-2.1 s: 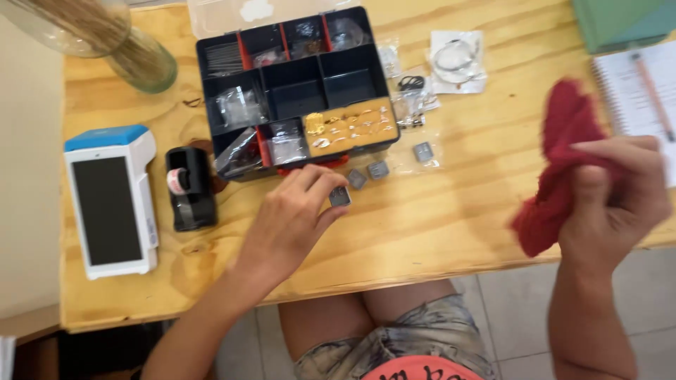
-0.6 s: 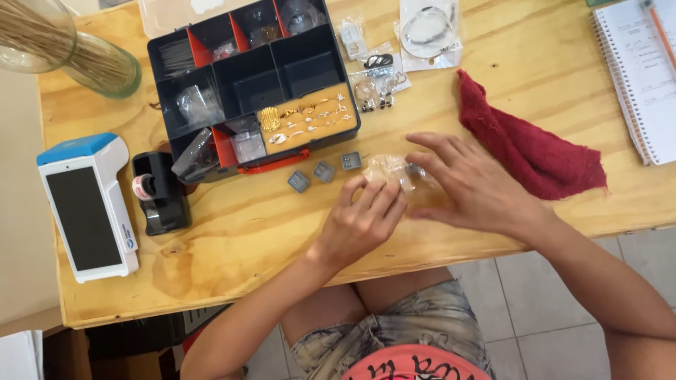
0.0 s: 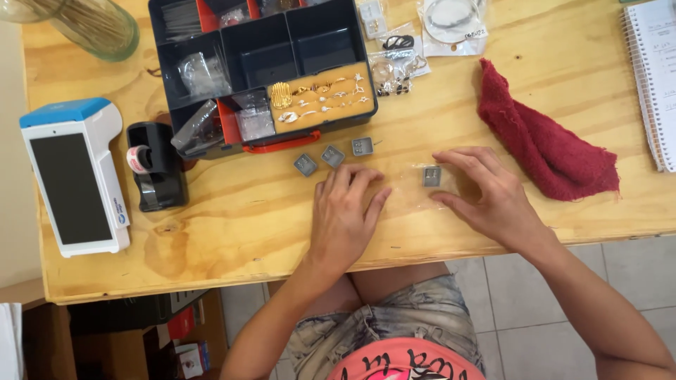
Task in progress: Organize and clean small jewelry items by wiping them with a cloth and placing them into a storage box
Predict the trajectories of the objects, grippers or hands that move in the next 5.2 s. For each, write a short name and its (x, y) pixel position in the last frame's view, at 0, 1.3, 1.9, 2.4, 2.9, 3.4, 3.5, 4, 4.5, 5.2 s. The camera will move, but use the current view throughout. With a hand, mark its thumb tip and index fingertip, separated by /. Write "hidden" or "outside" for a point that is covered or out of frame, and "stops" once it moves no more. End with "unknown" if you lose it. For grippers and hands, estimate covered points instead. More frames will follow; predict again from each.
red cloth: (537, 145) (537, 145) (537, 145) (537, 145) (537, 145) (537, 145) (537, 145) (521, 136) (447, 200) (405, 242)
small clear plastic bag: (425, 184) (405, 179) (389, 170) (406, 145) (422, 137) (395, 125) stops
small gray earring box: (431, 176) (412, 194) (396, 187) (348, 158) (366, 151) (369, 154) (367, 157) (362, 200) (384, 221) (373, 211)
left hand: (388, 190)/(378, 178) (409, 200)/(400, 181) (392, 192)/(373, 163) (354, 163)/(342, 136) (368, 148)/(363, 117) (367, 152)/(365, 119) (367, 161)/(364, 126) (373, 211)/(366, 184) (394, 232)/(386, 199) (375, 209)/(376, 188)
right hand: (433, 198)/(434, 155) (422, 177)/(427, 157) (400, 168)/(412, 156) (429, 144)/(434, 115) (440, 133)/(434, 111) (406, 121)/(400, 100) (424, 123)/(421, 99) (500, 140)/(514, 116) (475, 182)/(453, 177) (416, 189)/(392, 203)

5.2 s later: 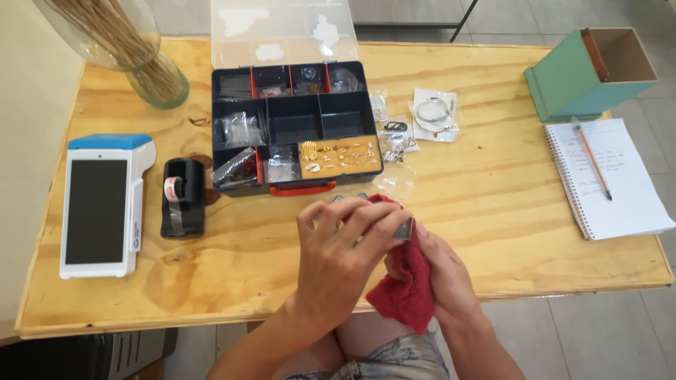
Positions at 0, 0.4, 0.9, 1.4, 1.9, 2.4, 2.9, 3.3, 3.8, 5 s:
red cloth: (407, 277) (434, 257) (437, 249) (437, 217) (481, 179) (510, 220) stops
small clear plastic bag: (395, 179) (395, 179) (395, 179) (395, 179) (395, 179) (395, 179) (415, 199) (315, 248) (298, 271) (329, 251)
small gray earring box: (402, 228) (392, 229) (419, 232) (427, 237) (291, 247) (360, 235) (357, 233) (357, 233) (340, 243) (371, 229)
left hand: (401, 229)/(405, 211) (396, 239)/(399, 210) (418, 251)/(422, 207) (432, 258)/(418, 216) (303, 255)/(279, 228) (363, 244)/(362, 223) (371, 244)/(360, 218) (323, 261)/(320, 238) (319, 301)/(269, 241) (323, 283)/(304, 226)
right hand: (421, 226)/(400, 238) (475, 243)/(449, 226) (446, 264)/(449, 248) (457, 226)/(444, 238) (487, 175)/(479, 173) (417, 174)/(431, 166) (442, 201)/(449, 204) (363, 272)/(368, 242) (311, 252)/(321, 251) (364, 243)/(364, 223)

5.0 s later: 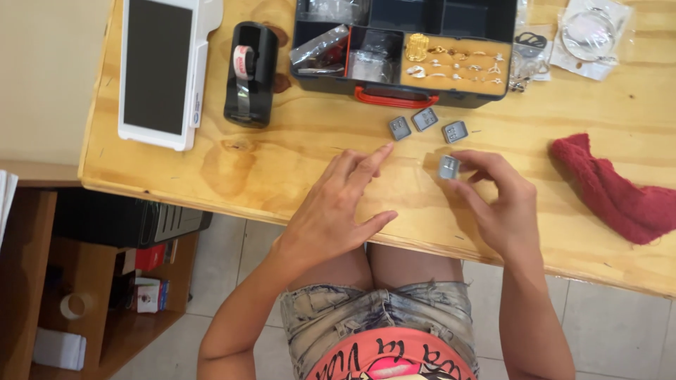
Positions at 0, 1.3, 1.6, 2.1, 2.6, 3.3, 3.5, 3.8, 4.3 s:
small clear plastic bag: (414, 182) (406, 205) (416, 199) (428, 197) (431, 189) (413, 171) (411, 173) (419, 178) (421, 184)
small gray earring box: (449, 167) (423, 208) (428, 206) (420, 202) (408, 199) (387, 188) (397, 183) (415, 191) (412, 193)
small gray earring box: (454, 132) (454, 132) (454, 132) (454, 132) (453, 128) (525, 170) (507, 179) (474, 181) (460, 190)
left hand: (392, 215)/(391, 145) (407, 205)/(382, 128) (414, 200)/(380, 135) (409, 201)/(406, 183) (408, 198)/(404, 179) (388, 180)/(386, 163) (398, 179)/(394, 160) (411, 188)/(406, 165) (408, 193)/(404, 171)
right hand: (447, 182)/(455, 159) (429, 215)/(425, 194) (435, 216)/(436, 192) (430, 209)/(439, 196) (450, 146)/(462, 109) (514, 179)/(549, 149) (506, 190)/(522, 159) (475, 196)/(491, 163) (456, 205)/(475, 174)

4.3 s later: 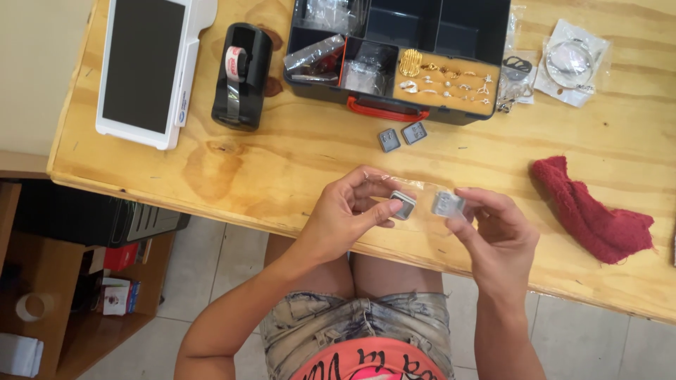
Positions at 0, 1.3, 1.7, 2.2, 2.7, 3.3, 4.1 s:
small clear plastic bag: (412, 197) (428, 202) (428, 207) (405, 204) (378, 209) (387, 213) (393, 204)
small gray earring box: (400, 205) (404, 215) (403, 221) (359, 209) (348, 217) (356, 217) (357, 209)
small gray earring box: (448, 205) (424, 197) (385, 195) (362, 193) (348, 200) (359, 201) (361, 194)
small gray earring box: (414, 132) (414, 132) (414, 132) (414, 132) (413, 134) (406, 167) (430, 207)
left hand: (398, 206)/(395, 183) (408, 212)/(409, 192) (405, 215)/(406, 192) (389, 209)/(388, 190) (373, 216)/(375, 197) (382, 218)/(384, 200) (383, 211)/(384, 193)
right hand: (444, 219)/(464, 190) (424, 206)/(449, 197) (450, 222)/(410, 201) (437, 263)/(387, 211) (424, 145)/(427, 127) (420, 183)/(409, 154) (426, 224)/(440, 195)

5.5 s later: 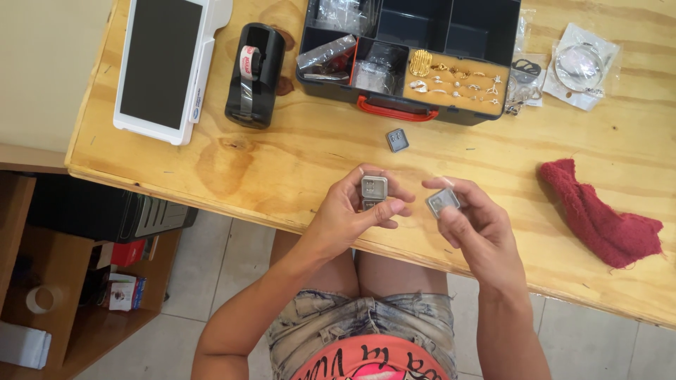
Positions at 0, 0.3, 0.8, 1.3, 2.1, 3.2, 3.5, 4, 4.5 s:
small clear plastic bag: (404, 196) (403, 195) (406, 196) (405, 193) (407, 193) (410, 197) (413, 199) (397, 190) (379, 190)
small gray earring box: (374, 187) (375, 191) (377, 193) (367, 192) (379, 193) (376, 195) (376, 196) (354, 194) (332, 193)
small gray earring box: (443, 203) (440, 199) (440, 195) (439, 209) (443, 195) (423, 191) (416, 195) (379, 190) (355, 187)
left hand: (403, 205)/(396, 185) (403, 208)/(397, 189) (405, 209)/(397, 187) (398, 195)/(389, 179) (410, 203)/(400, 183) (408, 210)/(399, 189) (410, 215)/(403, 184) (388, 209)/(381, 185) (364, 209)/(358, 183)
right hand: (445, 209)/(433, 181) (433, 207)/(437, 183) (425, 205)/(431, 212) (424, 211)/(410, 215) (436, 196)/(427, 172) (427, 208)/(437, 182) (421, 206)/(432, 177) (422, 185)/(421, 172) (395, 159)/(409, 137)

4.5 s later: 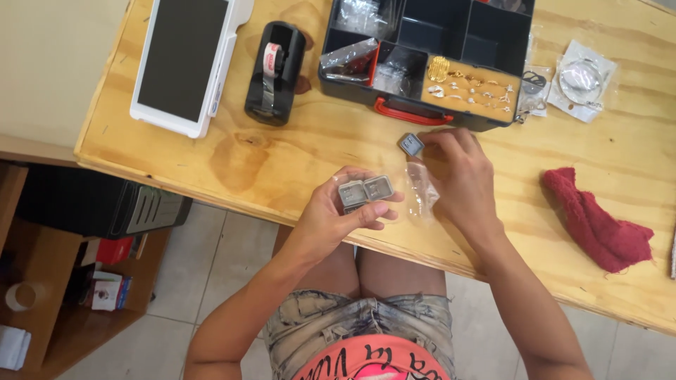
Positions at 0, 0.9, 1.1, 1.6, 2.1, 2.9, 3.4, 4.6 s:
small clear plastic bag: (399, 192) (412, 197) (413, 196) (418, 193) (433, 188) (488, 210) (494, 213) (483, 237)
small gray earring box: hidden (371, 211) (373, 211) (381, 211) (419, 220) (495, 239) hidden hidden
small gray earring box: (353, 193) (371, 195) (373, 196) (377, 194) (393, 199) (471, 237) hidden hidden
small gray earring box: (378, 188) (398, 192) (399, 193) (404, 190) (416, 193) (473, 220) hidden hidden
small gray earring box: (411, 145) (423, 214) (423, 213) (419, 210) (437, 205) (496, 222) hidden hidden
left hand: (385, 209)/(377, 184) (402, 211)/(396, 187) (403, 213)/(398, 185) (411, 211)/(402, 180) (419, 203)/(408, 181) (466, 207)/(473, 189) (483, 210)/(491, 206) (480, 223)/(483, 217)
right hand: (410, 163)/(426, 142) (435, 223)/(437, 200) (437, 221)/(440, 202) (424, 233)/(438, 208) (459, 204)/(461, 195) (496, 210)/(530, 177) (503, 221)/(516, 211) (505, 232)/(501, 229)

